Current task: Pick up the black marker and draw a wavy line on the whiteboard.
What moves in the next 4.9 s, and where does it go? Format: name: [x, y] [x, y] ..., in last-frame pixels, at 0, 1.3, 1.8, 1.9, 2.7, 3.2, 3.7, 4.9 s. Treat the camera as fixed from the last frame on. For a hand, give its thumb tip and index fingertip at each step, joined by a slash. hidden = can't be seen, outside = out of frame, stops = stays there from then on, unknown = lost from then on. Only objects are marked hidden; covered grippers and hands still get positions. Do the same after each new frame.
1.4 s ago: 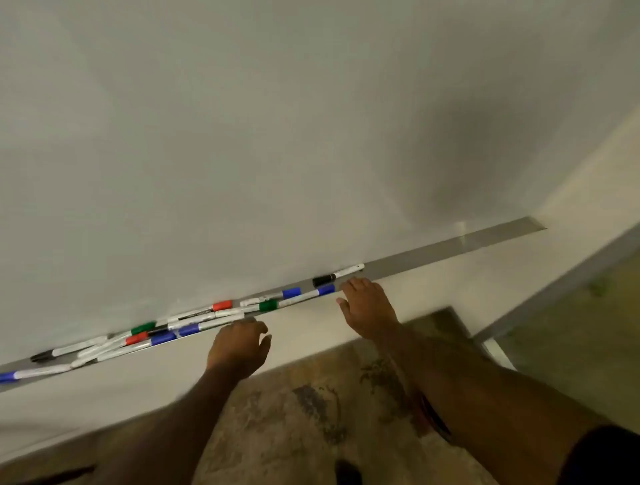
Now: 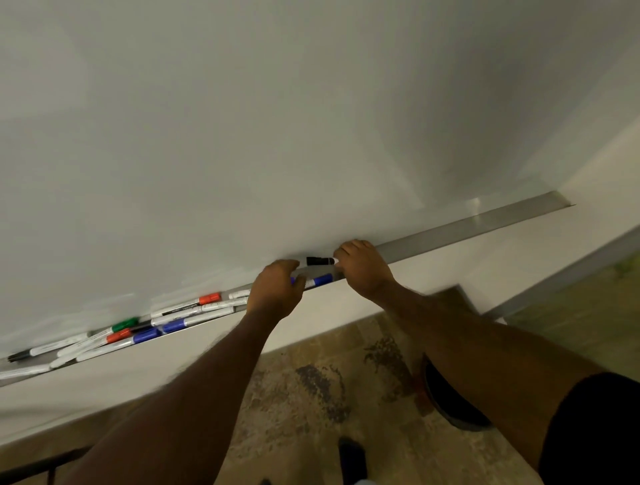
black marker: [334, 261] [337, 277] [342, 276] [343, 276] [343, 277] [346, 273] [341, 282] [346, 301]
black marker cap: [317, 261] [326, 271] [330, 268] [329, 267] [329, 262] [332, 255] [325, 259] [330, 269]
left hand: [303, 271]/[298, 263] [318, 257]/[327, 267] [320, 254]/[331, 265] [320, 252]/[331, 262] [329, 250]/[335, 265] [335, 246]/[340, 261] [314, 238]/[334, 243] [328, 250]/[343, 264]
right hand: [344, 266]/[338, 258] [326, 267]/[319, 268] [329, 271]/[333, 283] [330, 272]/[338, 286] [333, 277]/[330, 281] [333, 268]/[334, 281] [336, 262]/[326, 276] [335, 271]/[327, 288]

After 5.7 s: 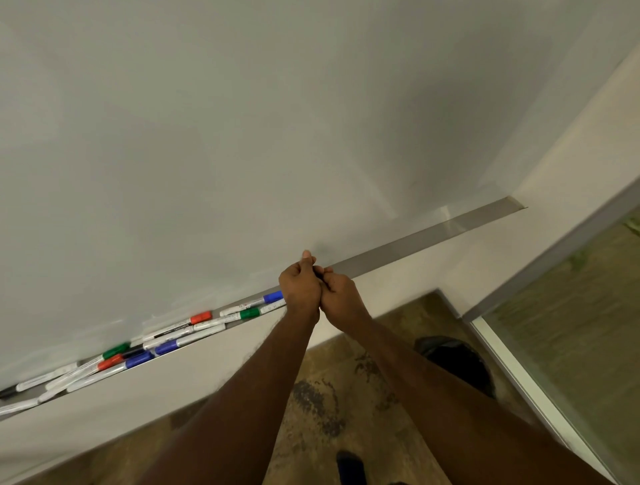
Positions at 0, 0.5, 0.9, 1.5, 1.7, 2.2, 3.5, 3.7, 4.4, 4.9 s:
black marker: [323, 283] [351, 336] [357, 314] [362, 288] [359, 280] [313, 195] hidden hidden outside outside
black marker cap: [304, 273] [298, 272] [320, 264] [328, 276] [327, 278] [320, 285] stops
left hand: [306, 253]/[318, 261] [290, 257]/[301, 264] [322, 266]/[319, 258] [326, 278]/[326, 279] [325, 276]/[322, 277] [246, 256]/[247, 243] unknown
right hand: [316, 278]/[309, 271] [338, 313]/[333, 326] [347, 292]/[339, 298] [358, 267]/[345, 275] [357, 260]/[343, 264] [293, 192]/[294, 179] unknown

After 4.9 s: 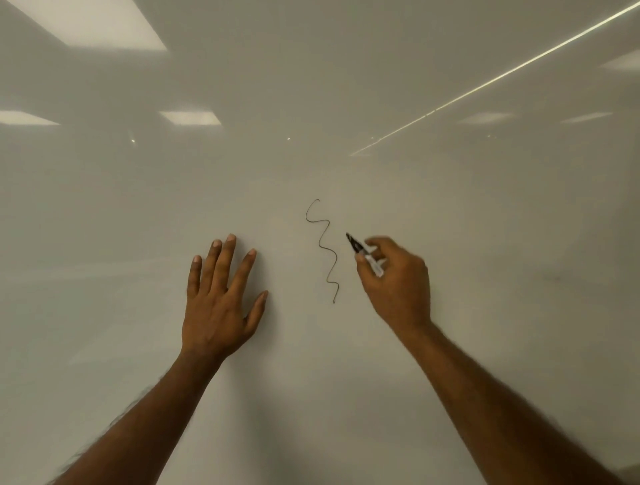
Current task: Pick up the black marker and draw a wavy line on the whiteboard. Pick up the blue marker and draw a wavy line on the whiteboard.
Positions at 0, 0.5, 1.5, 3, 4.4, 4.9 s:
black marker: [370, 260] [369, 236] [391, 316] outside outside outside
left hand: [262, 290]/[246, 249] [274, 289]/[262, 249] [288, 321]/[277, 283] outside outside outside
right hand: [361, 254]/[365, 249] [359, 230]/[358, 224] [380, 309]/[379, 302] outside outside outside

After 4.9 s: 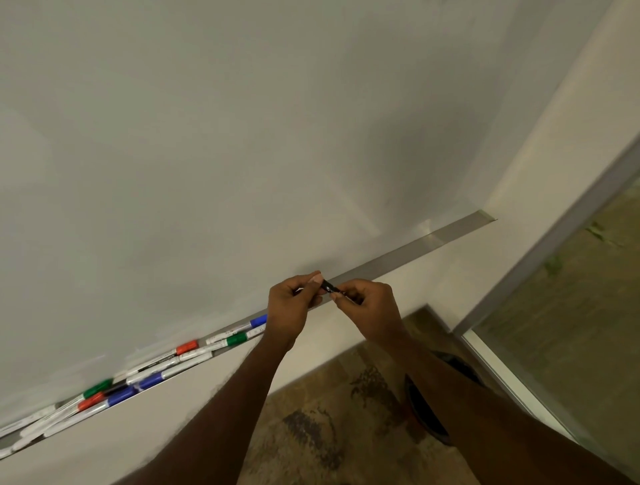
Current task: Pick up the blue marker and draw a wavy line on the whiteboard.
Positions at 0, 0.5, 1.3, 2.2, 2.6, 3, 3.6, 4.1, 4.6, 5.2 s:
black marker: [344, 295] [350, 296] [351, 283] [347, 281] [352, 284] stops
blue marker: [257, 331] [257, 331] [257, 331] [257, 331] [270, 324] [271, 324] [271, 294] [263, 297] [281, 304] [330, 284]
blue marker cap: [297, 311] [297, 311] [297, 311] [297, 311] [289, 315] [275, 317] [246, 322] [233, 323] [247, 325] [273, 313]
left hand: [317, 278]/[323, 276] [318, 279]/[326, 283] [293, 318]/[292, 313] [283, 334]/[284, 329] [262, 345]/[263, 338] [252, 348]/[253, 343] [241, 318]/[249, 312] [239, 318]/[241, 330] [262, 317]/[256, 331] [270, 318]/[275, 305]
right hand: [334, 293]/[335, 289] [334, 294]/[334, 293] [342, 289]/[341, 286] [339, 288]/[337, 286] [281, 323]/[280, 310] [281, 322]/[281, 316] [254, 312]/[254, 315] [242, 307]/[239, 319] [265, 310]/[260, 321] [317, 286]/[312, 292]

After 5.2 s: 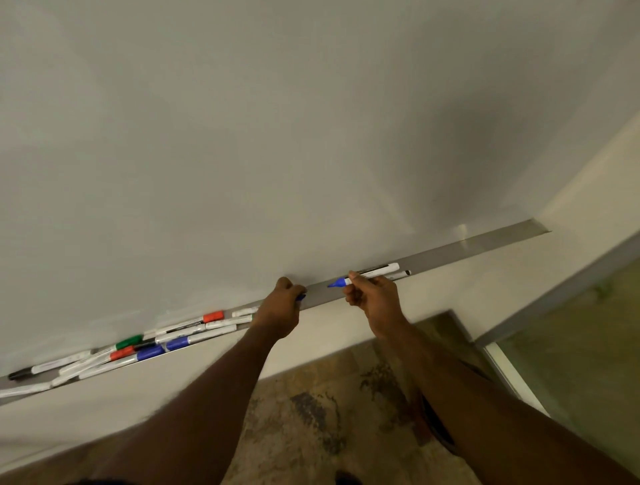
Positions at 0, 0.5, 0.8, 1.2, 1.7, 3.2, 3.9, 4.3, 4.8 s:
blue marker: [366, 276] [378, 270] [375, 260] [363, 203] outside outside outside outside [297, 98]
blue marker cap: [301, 296] [315, 299] stops
left hand: [297, 301]/[303, 288] [311, 296]/[313, 296] [305, 288]/[306, 270] [258, 207]/[261, 180] outside unknown
right hand: [351, 276]/[345, 281] [364, 270]/[359, 276] [360, 260]/[354, 263] [339, 211]/[337, 203] outside outside outside outside [277, 92]/[270, 51]

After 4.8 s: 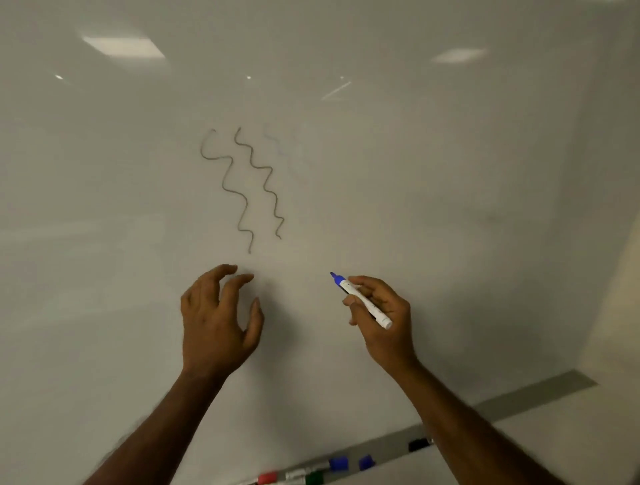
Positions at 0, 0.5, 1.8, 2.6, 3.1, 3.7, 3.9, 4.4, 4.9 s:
blue marker: [362, 300] [372, 379] [426, 466] [459, 477] outside outside outside hidden hidden
blue marker cap: [366, 462] [366, 462] [384, 448] [435, 469] outside outside hidden hidden hidden
left hand: [256, 300]/[246, 276] [320, 409]/[320, 398] [383, 450]/[387, 442] [428, 469]/[438, 465] outside/[477, 475] outside outside outside outside
right hand: [351, 297]/[350, 282] [370, 388]/[368, 365] [424, 464]/[422, 455] [448, 473]/[446, 464] outside outside outside outside [334, 470]/[332, 461]

